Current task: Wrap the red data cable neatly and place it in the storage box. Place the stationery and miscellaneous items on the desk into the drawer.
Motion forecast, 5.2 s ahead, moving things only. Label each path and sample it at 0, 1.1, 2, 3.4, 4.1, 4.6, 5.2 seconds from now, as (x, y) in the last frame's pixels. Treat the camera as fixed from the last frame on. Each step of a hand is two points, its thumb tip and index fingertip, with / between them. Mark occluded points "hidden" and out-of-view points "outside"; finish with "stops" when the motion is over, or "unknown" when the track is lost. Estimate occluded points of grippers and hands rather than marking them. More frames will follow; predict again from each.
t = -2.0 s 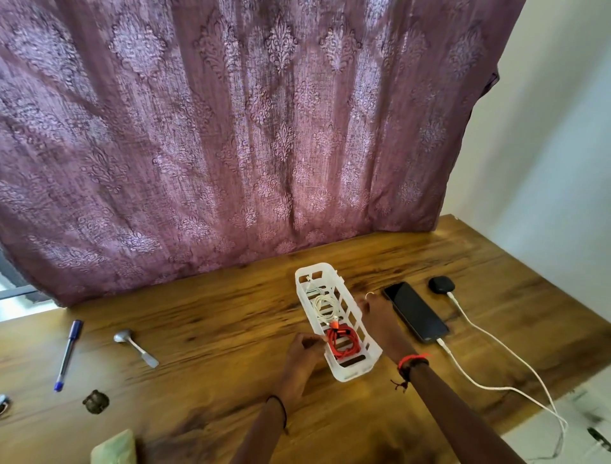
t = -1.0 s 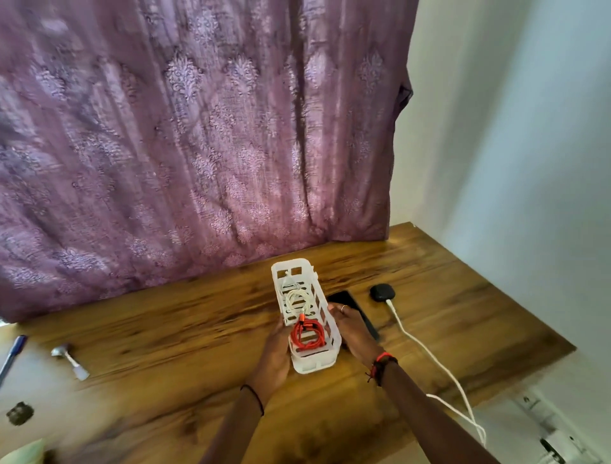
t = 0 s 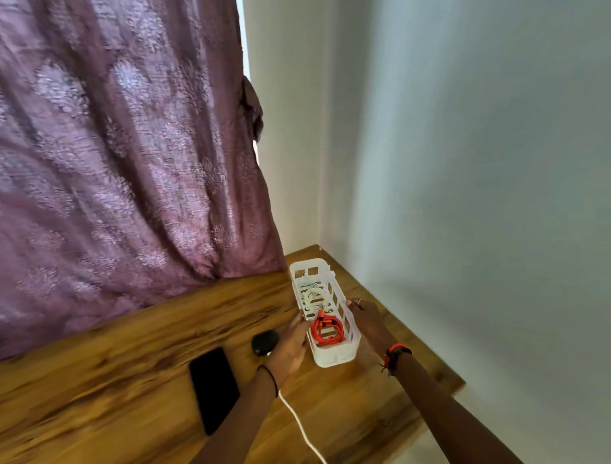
white plastic basket with cables: (324, 312) (322, 273) (327, 263) (321, 262) stops
left hand: (319, 321)/(319, 308) (342, 299)/(322, 277) (348, 287)/(323, 272) outside outside outside outside
right hand: (349, 305)/(345, 318) (341, 261)/(335, 257) (351, 266)/(347, 261) outside/(111, 458) outside outside outside

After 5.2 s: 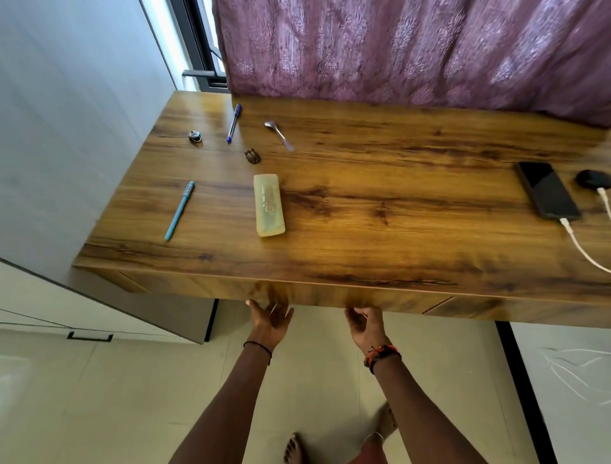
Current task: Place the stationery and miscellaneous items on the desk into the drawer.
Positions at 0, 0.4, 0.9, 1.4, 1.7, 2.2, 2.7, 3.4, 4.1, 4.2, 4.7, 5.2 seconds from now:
wooden desk drawer: (286, 294) (286, 291) (288, 293) (286, 290) (281, 299) (284, 312) (285, 312) (283, 328) (286, 362) (286, 366) (287, 366) (287, 355)
left hand: (250, 299)/(280, 297) (252, 295)/(282, 295) (240, 293)/(273, 291) (234, 292)/(268, 287) (229, 308)/(260, 294) (271, 348)/(275, 352) (297, 311)/(299, 303) (295, 346)/(295, 345) (294, 412)/(293, 414) (292, 418)/(292, 418) (289, 424)/(292, 415) (260, 361)/(269, 353)
right hand: (353, 312)/(354, 304) (354, 311)/(356, 304) (355, 312)/(357, 303) (355, 308)/(358, 301) (354, 324)/(357, 316) (344, 352)/(341, 353) (337, 308)/(336, 303) (335, 347)/(336, 343) (335, 409)/(338, 405) (334, 416)/(338, 411) (333, 426)/(335, 417) (315, 394)/(313, 396)

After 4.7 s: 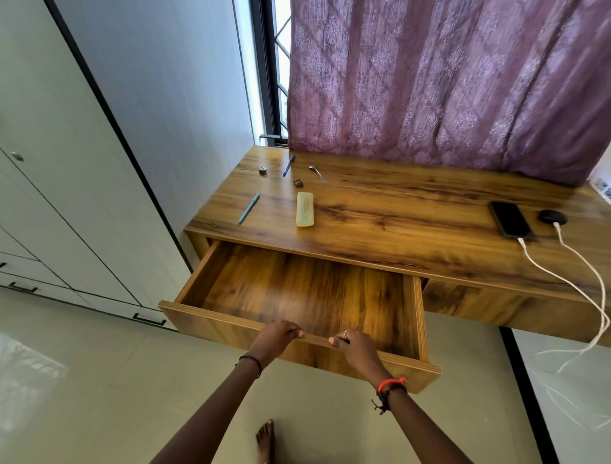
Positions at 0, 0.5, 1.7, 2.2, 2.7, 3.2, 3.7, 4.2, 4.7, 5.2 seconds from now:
pale yellow pencil case: (305, 209) (305, 209) (296, 211) (261, 253) (257, 278) (252, 287) stops
light blue pen: (248, 209) (248, 209) (248, 209) (248, 209) (248, 209) (248, 209) (250, 203) (252, 204) (250, 205) (264, 224)
small dark hair clip: (298, 183) (298, 183) (298, 183) (298, 183) (298, 183) (298, 183) (298, 183) (298, 183) (297, 184) (313, 203)
left hand: (301, 331)/(303, 333) (288, 287)/(294, 288) (231, 216)/(233, 209) (231, 215)/(233, 208) (231, 214)/(233, 208) (231, 215)/(233, 208) (250, 204)/(244, 207) (253, 206)/(248, 206) (251, 206)/(247, 207) (266, 220)/(266, 222)
right hand: (330, 337)/(332, 339) (320, 317)/(319, 322) (289, 220)/(307, 218) (255, 260)/(266, 260) (248, 286)/(267, 284) (243, 295)/(261, 291) (262, 251)/(267, 258) (309, 191)/(307, 192) (301, 184)/(297, 186) (306, 205)/(313, 203)

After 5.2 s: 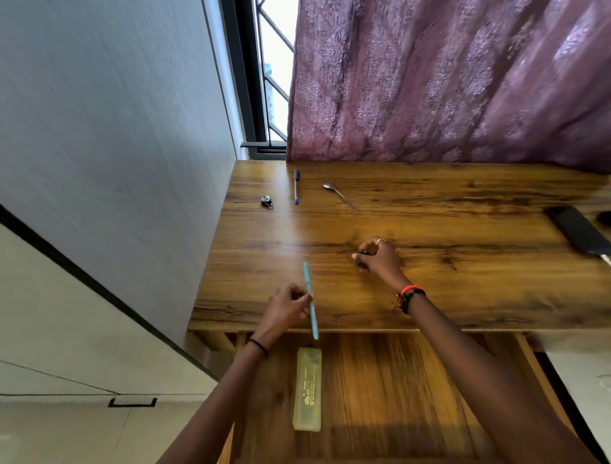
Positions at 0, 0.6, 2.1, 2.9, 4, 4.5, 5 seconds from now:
light blue pen: (310, 300) (344, 384) (356, 385) stops
small dark hair clip: (364, 253) (395, 337) (382, 384) stops
small round metal piece: (266, 201) (266, 201) (266, 201) hidden (277, 215) (316, 252) (399, 324)
ballpoint pen with dark blue cap: (296, 187) (296, 187) (296, 187) (296, 187) (318, 205) (370, 249) (449, 304)
left hand: (311, 295)/(310, 294) (346, 382)/(345, 388) (323, 243)/(325, 249) (271, 202)/(269, 197) (288, 219)/(275, 208) (329, 261)/(321, 248) (419, 340)/(411, 315)
right hand: (353, 256)/(362, 251) (386, 331)/(394, 324) (396, 322)/(393, 323) (320, 193)/(318, 194) (311, 221)/(317, 218) (362, 269)/(368, 267) (438, 324)/(446, 324)

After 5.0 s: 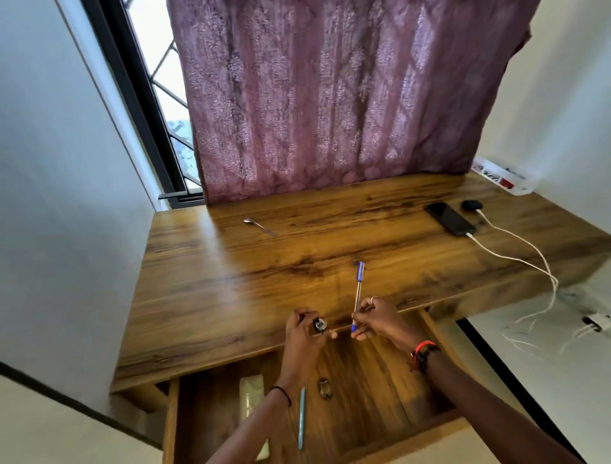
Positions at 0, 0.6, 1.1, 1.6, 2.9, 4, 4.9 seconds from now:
small round metal piece: (320, 325) (354, 378) stops
ballpoint pen with dark blue cap: (357, 297) (385, 346) (381, 370) (373, 370) (365, 371) stops
small steel spoon: (259, 226) (259, 226) (259, 226) (259, 226) (258, 218) (378, 315) (403, 353)
left hand: (336, 334)/(326, 314) (358, 387)/(353, 366) (359, 365)/(350, 349) (360, 330)/(357, 327) (264, 226)/(253, 221) (372, 338)/(371, 337) (393, 380)/(401, 380)
right hand: (352, 317)/(357, 314) (391, 367)/(389, 362) (390, 388)/(388, 389) (390, 383)/(387, 382) (373, 354)/(374, 353) (391, 362)/(392, 365) (409, 349)/(402, 355)

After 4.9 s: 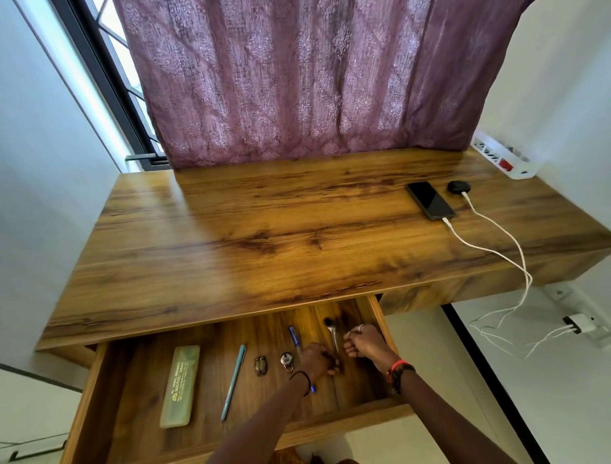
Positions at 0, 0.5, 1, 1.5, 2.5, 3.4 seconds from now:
wooden desk drawer: (243, 387) (243, 387) (243, 387) (243, 387) (248, 370) (248, 331)
small steel spoon: (334, 340) (336, 338) (334, 354) (334, 354) (334, 354) hidden
left hand: (330, 364)/(335, 365) (330, 358)/(336, 362) (310, 355)/(314, 361) (277, 445)/(282, 424) (266, 384)/(261, 377) (258, 347)/(253, 323)
right hand: (352, 335)/(344, 340) (346, 341)/(338, 348) (327, 360)/(323, 363) (306, 436)/(309, 427) (306, 374)/(314, 371) (312, 326)/(307, 312)

